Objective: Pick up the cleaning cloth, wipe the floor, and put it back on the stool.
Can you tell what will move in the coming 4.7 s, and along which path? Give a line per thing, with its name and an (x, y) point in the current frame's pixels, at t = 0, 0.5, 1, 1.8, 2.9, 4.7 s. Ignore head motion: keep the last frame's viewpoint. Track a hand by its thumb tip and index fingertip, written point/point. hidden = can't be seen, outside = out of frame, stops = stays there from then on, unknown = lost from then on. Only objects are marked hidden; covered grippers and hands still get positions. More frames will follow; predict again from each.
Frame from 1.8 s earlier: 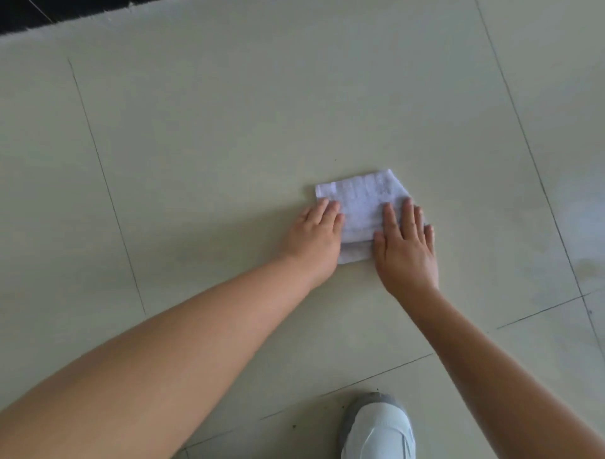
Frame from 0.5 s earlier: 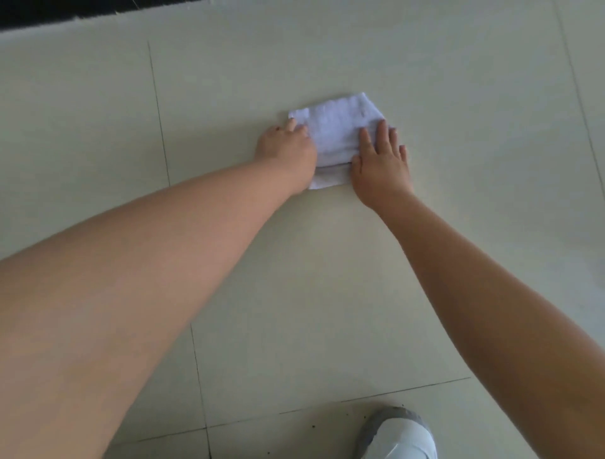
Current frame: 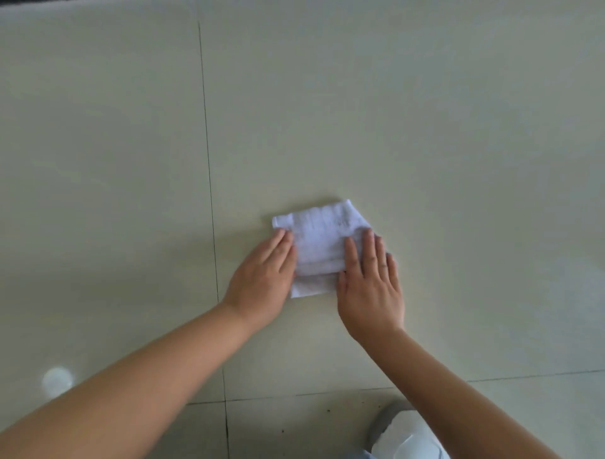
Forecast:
pale lavender cleaning cloth: (323, 246) (324, 126) (279, 204) (166, 102) (213, 252) (297, 175)
left hand: (281, 273)/(277, 261) (279, 159)/(271, 172) (231, 229)/(231, 226) (139, 140)/(135, 137) (152, 292)/(163, 275) (269, 205)/(267, 179)
right hand: (343, 283)/(346, 268) (348, 139)/(354, 105) (291, 236)/(304, 226) (185, 97)/(174, 65) (250, 276)/(247, 229) (322, 185)/(314, 149)

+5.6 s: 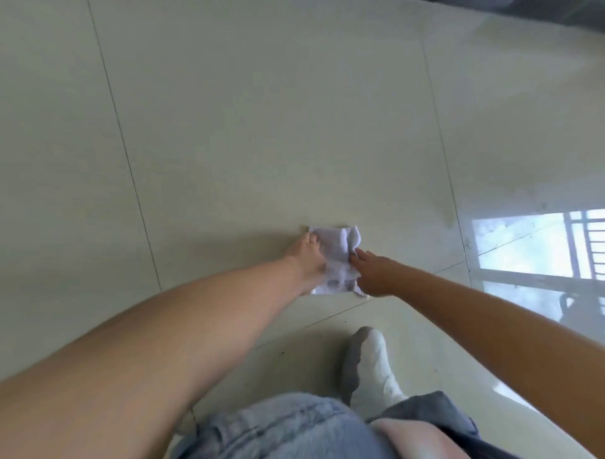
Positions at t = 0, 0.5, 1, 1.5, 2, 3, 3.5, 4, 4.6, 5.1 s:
pale lavender cleaning cloth: (337, 259) (368, 189) (389, 183) (464, 189) (423, 234) (401, 205) (412, 115) (370, 211) (387, 124) (279, 191)
right hand: (357, 274)/(351, 245) (374, 200)/(381, 179) (400, 194)/(397, 171) (468, 194)/(469, 179) (453, 244)/(426, 221) (423, 213)/(399, 194) (416, 119)/(415, 102) (384, 220)/(369, 214) (393, 129)/(389, 108) (297, 196)/(279, 171)

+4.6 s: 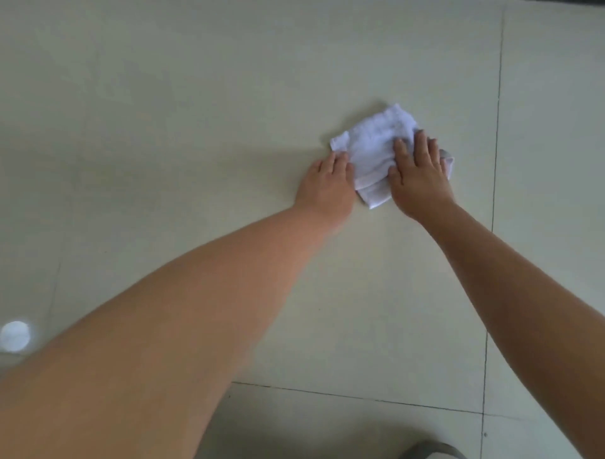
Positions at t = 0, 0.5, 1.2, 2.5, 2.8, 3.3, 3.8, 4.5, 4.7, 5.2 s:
pale lavender cleaning cloth: (383, 154) (203, 204) (445, 134) (479, 285) (469, 289) (464, 296) (573, 302) (466, 319) (516, 342) outside
left hand: (349, 176)/(352, 143) (184, 262)/(165, 254) (412, 147)/(415, 110) (439, 272)/(438, 265) (437, 269)/(451, 253) (418, 287)/(423, 271) (532, 305)/(533, 283) (417, 331)/(386, 314) (465, 357)/(451, 328) (604, 367)/outside
right hand: (392, 162)/(401, 134) (214, 214)/(210, 182) (449, 145)/(464, 121) (505, 328)/(490, 279) (477, 325)/(489, 289) (474, 344)/(489, 305) (593, 336)/outside (497, 369)/(485, 319) (560, 396)/(543, 365) outside

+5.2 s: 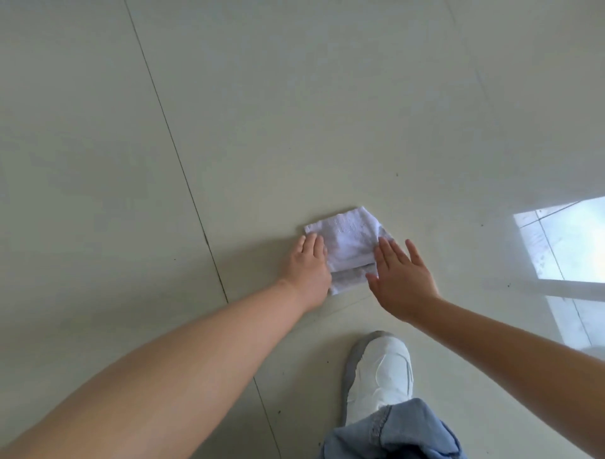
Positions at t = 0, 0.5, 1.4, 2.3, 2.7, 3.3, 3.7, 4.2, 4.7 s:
pale lavender cleaning cloth: (348, 248) (233, 181) (346, 132) (364, 168) (365, 84) (258, 180) (334, 116) (192, 135) (306, 164)
left hand: (320, 262)/(325, 230) (193, 209)/(188, 201) (320, 140)/(316, 122) (333, 171)/(339, 144) (343, 97)/(342, 81) (222, 204)/(203, 208) (303, 119)/(304, 98) (171, 172)/(156, 172) (272, 184)/(267, 179)
right hand: (366, 266)/(377, 238) (244, 196)/(250, 165) (354, 138)/(364, 121) (377, 171)/(388, 157) (375, 78)/(381, 64) (275, 199)/(280, 190) (346, 125)/(355, 101) (212, 134)/(202, 108) (321, 177)/(325, 175)

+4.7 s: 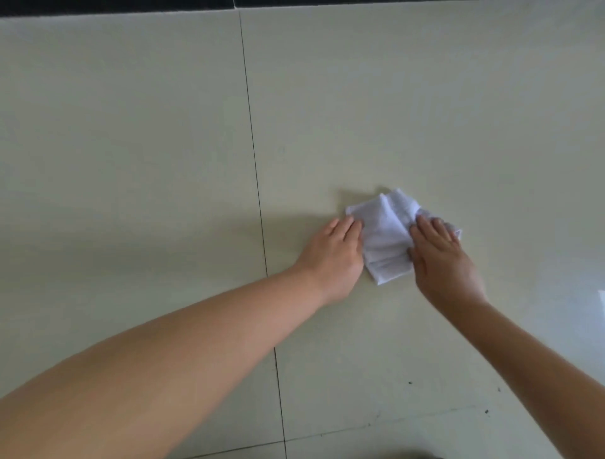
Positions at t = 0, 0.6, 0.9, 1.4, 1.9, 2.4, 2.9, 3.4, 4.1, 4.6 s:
pale lavender cleaning cloth: (395, 235) (270, 188) (369, 165) (258, 82) (291, 240) (318, 292) (299, 374) (458, 281) (444, 268) (500, 121)
left hand: (354, 256)/(345, 241) (232, 229)/(212, 220) (338, 169)/(338, 141) (226, 98)/(215, 94) (249, 266)/(243, 249) (280, 330)/(269, 307) (258, 402)/(248, 374) (430, 288)/(427, 260) (409, 260)/(419, 233) (481, 133)/(467, 121)
right hand: (411, 254)/(412, 246) (303, 206)/(294, 184) (393, 183)/(393, 166) (286, 90)/(281, 53) (317, 263)/(311, 250) (352, 311)/(346, 298) (340, 387)/(324, 367) (489, 302)/(480, 280) (457, 307)/(471, 278) (524, 132)/(526, 110)

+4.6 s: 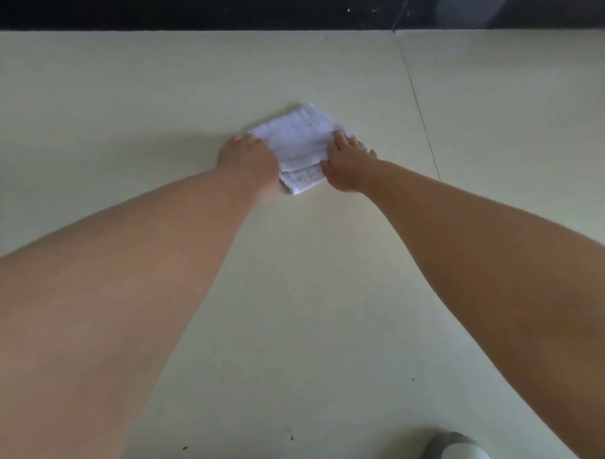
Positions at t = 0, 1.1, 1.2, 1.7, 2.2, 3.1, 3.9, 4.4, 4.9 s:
pale lavender cleaning cloth: (301, 148) (334, 135) (300, 147) (402, 294) (392, 198) (443, 316) (435, 116) (393, 200) (490, 166)
left hand: (274, 161)/(270, 148) (305, 156)/(293, 149) (267, 174)/(253, 168) (369, 308)/(354, 289) (365, 218)/(355, 198) (403, 340)/(413, 308) (424, 128)/(408, 122) (379, 216)/(351, 228) (469, 185)/(465, 164)
right hand: (323, 157)/(333, 135) (355, 147)/(341, 119) (321, 153)/(304, 132) (418, 335)/(407, 309) (411, 213)/(401, 187) (477, 340)/(465, 305) (452, 121)/(445, 102) (418, 218)/(400, 219) (497, 167)/(492, 148)

